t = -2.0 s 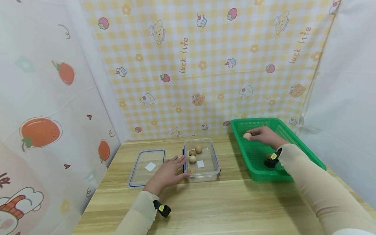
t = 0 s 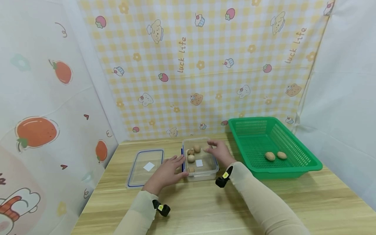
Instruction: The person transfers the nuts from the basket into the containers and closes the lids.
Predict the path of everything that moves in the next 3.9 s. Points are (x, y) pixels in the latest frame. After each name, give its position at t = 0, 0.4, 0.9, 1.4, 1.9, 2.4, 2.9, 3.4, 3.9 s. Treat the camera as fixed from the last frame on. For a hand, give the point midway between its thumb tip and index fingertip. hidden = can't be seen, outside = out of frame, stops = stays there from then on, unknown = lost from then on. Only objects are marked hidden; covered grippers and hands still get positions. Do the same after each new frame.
round tan nut: (206, 149) (198, 155) stops
round tan nut: (270, 156) (270, 156) (270, 156) (270, 156) (270, 156) (270, 156) (263, 158) (263, 160) (256, 148)
right hand: (205, 145) (209, 136) (245, 117) (274, 126) (269, 136) (264, 142) (259, 156) (262, 161) (254, 149)

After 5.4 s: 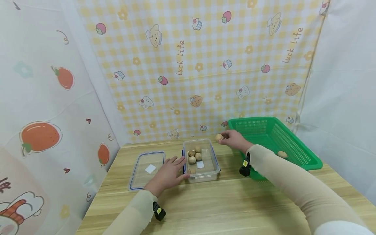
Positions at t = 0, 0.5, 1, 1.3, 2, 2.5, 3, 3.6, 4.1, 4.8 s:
round tan nut: (219, 138) (210, 142) (205, 146) (206, 149) stops
round tan nut: (283, 155) (283, 155) (283, 155) (283, 155) (283, 155) (283, 155) (283, 155) (283, 155) (273, 152) (260, 149)
right hand: (217, 139) (208, 142) (203, 147) (204, 144) (233, 130) (262, 133) (275, 139) unknown

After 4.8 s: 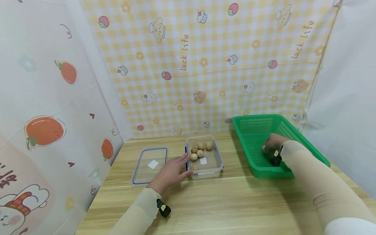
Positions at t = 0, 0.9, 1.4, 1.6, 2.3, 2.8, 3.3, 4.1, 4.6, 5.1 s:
round tan nut: (264, 148) (235, 128) (214, 134) (210, 139) (209, 151) (209, 151) (209, 151) (209, 151) hidden hidden
clear lid with blue rim: (150, 165) (150, 165) (150, 165) (150, 165) (150, 165) (150, 165) (150, 165) (158, 156) (181, 148) (198, 142)
right hand: (265, 150) (231, 130) (211, 135) (206, 139) (204, 139) (178, 140) unknown

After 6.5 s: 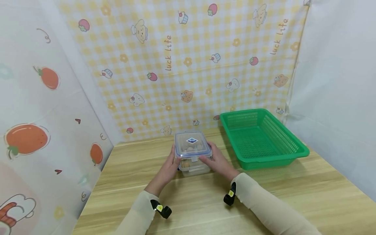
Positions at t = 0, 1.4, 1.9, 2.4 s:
clear plastic container: (194, 160) (194, 157) (190, 152) (188, 152)
left hand: (174, 149) (178, 160) (175, 155) unknown

